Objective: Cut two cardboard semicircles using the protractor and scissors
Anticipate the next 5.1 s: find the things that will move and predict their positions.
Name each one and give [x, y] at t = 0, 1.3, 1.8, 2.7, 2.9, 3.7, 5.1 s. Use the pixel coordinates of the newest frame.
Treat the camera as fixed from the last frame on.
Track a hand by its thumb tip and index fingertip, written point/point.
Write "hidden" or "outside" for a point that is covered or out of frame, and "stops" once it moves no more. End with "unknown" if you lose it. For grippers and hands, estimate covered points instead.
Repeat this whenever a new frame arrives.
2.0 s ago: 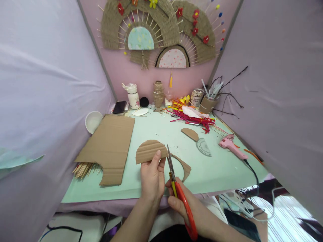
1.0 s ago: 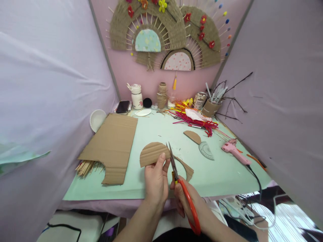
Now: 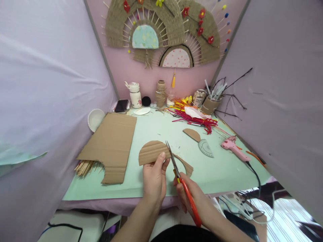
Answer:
red and yellow scissors: [179, 178] [203, 156] [182, 158] [186, 149] [184, 153] stops
ribbed cardboard semicircle: [153, 152] [149, 154] [147, 154] [150, 153] [150, 153] [153, 153] [151, 154]
smooth cardboard semicircle: [192, 134] [192, 134] [192, 134] [192, 134] [190, 132] [156, 150] [155, 152]
left hand: [164, 151]/[158, 145] [157, 153]/[155, 150] [153, 154]/[153, 151] [153, 152]/[151, 147] [153, 152]/[152, 147] [146, 152]/[155, 146] [149, 156]/[148, 149]
right hand: [174, 180]/[178, 189] [194, 163]/[206, 167] [187, 164]/[193, 167] [186, 151]/[186, 153] [191, 134]/[194, 135] [157, 146]/[159, 147] [178, 167]/[181, 163]

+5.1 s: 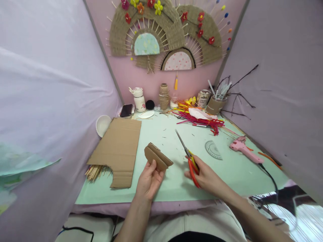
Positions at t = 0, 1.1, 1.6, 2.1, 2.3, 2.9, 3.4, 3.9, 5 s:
red and yellow scissors: [190, 158] [203, 185] [211, 178] [209, 164] [219, 163] [199, 155] [186, 168] [187, 167] [190, 169]
ribbed cardboard semicircle: [157, 158] [177, 178] [163, 158] [163, 163] [173, 164] [168, 151] [156, 149] [158, 150] [161, 152]
smooth cardboard semicircle: [161, 155] [181, 174] [170, 158] [166, 165] [175, 166] [171, 149] hidden hidden hidden
left hand: [155, 159]/[154, 152] [178, 178]/[174, 165] [164, 157]/[163, 148] [163, 160]/[168, 152] [171, 162]/[176, 159] [173, 155]/[170, 148] [160, 153]/[158, 147] [164, 154]/[162, 148] [168, 156]/[165, 150]
right hand: [186, 171]/[188, 166] [205, 197]/[206, 198] [213, 196]/[208, 187] [203, 175]/[208, 167] [197, 166]/[203, 162] [179, 155]/[186, 157] [182, 179]/[187, 168] [183, 177]/[187, 168] [186, 176]/[192, 173]

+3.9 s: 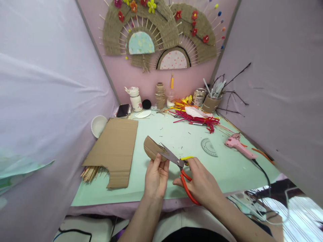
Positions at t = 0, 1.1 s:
right hand: [179, 175]/[183, 166] [182, 174]/[188, 171]

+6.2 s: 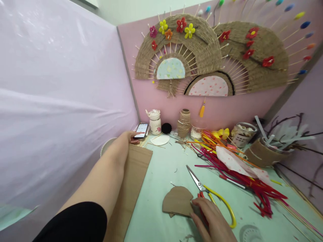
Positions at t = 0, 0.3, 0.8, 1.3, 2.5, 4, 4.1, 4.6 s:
ribbed cardboard semicircle: [178, 201] [178, 201] [183, 202] [188, 202] [177, 198] [192, 222] stops
smooth cardboard semicircle: [178, 212] [178, 212] [183, 210] [187, 209] [182, 207] [192, 222] [193, 225] [193, 228]
left hand: [141, 129]/[140, 131] [142, 128]/[139, 130] [179, 221]/[177, 191] [186, 214]/[184, 195] [175, 194]/[178, 187] [184, 224]/[185, 222] [185, 225]/[185, 225] [192, 238]/[188, 216]
right hand: [193, 212]/[192, 205] [195, 211]/[193, 204] [193, 209]/[193, 201] [199, 206]/[198, 197] unknown

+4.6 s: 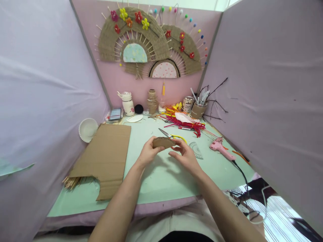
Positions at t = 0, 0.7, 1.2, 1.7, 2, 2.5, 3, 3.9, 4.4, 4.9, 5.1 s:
ribbed cardboard semicircle: [164, 143] [164, 161] [162, 152] [168, 154] [169, 154] [170, 154] [169, 150] [169, 153] [165, 154] [166, 149] [168, 147]
smooth cardboard semicircle: [164, 141] [161, 158] [165, 154] [168, 151] [169, 151] [170, 151] [170, 148] [169, 151] [165, 151] [166, 146] [169, 144]
left hand: [165, 147]/[162, 142] [165, 154]/[169, 151] [163, 157]/[167, 140] [163, 158]/[168, 154] [165, 156]/[167, 153] [165, 156]/[166, 155] [168, 153]/[168, 148] [165, 157]/[166, 153] [164, 156]/[162, 155] [166, 154]/[162, 144] [170, 152]/[168, 145]
right hand: [169, 152]/[170, 140] [162, 156]/[160, 154] [166, 153]/[162, 150] [168, 163]/[169, 141] [172, 162]/[172, 140] [175, 164]/[170, 143] [186, 156]/[181, 146] [172, 155]/[169, 153] [173, 156]/[170, 153] [171, 153]/[170, 151] [172, 150]/[170, 147]

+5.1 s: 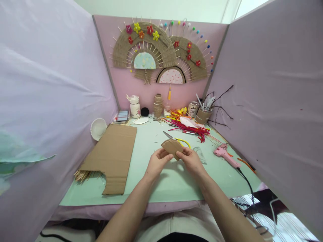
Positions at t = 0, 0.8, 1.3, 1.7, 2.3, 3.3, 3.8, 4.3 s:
ribbed cardboard semicircle: [172, 149] [170, 153] [167, 151] [161, 151] [165, 152] [163, 150] [168, 158] [169, 158]
smooth cardboard semicircle: [173, 146] [170, 151] [167, 148] [164, 150] [168, 151] [164, 149] [168, 156] [169, 156]
left hand: [174, 154]/[171, 146] [173, 148]/[173, 150] [172, 152]/[169, 147] [161, 147]/[162, 146] [163, 149]/[166, 147] [164, 149]/[163, 147] [166, 160]/[170, 157] [166, 159]/[168, 158]
right hand: [176, 152]/[173, 149] [173, 156]/[172, 157] [170, 156]/[171, 153] [175, 154]/[174, 148] [169, 163]/[169, 146] [172, 157]/[172, 154] [174, 161]/[172, 158] [174, 170]/[173, 158]

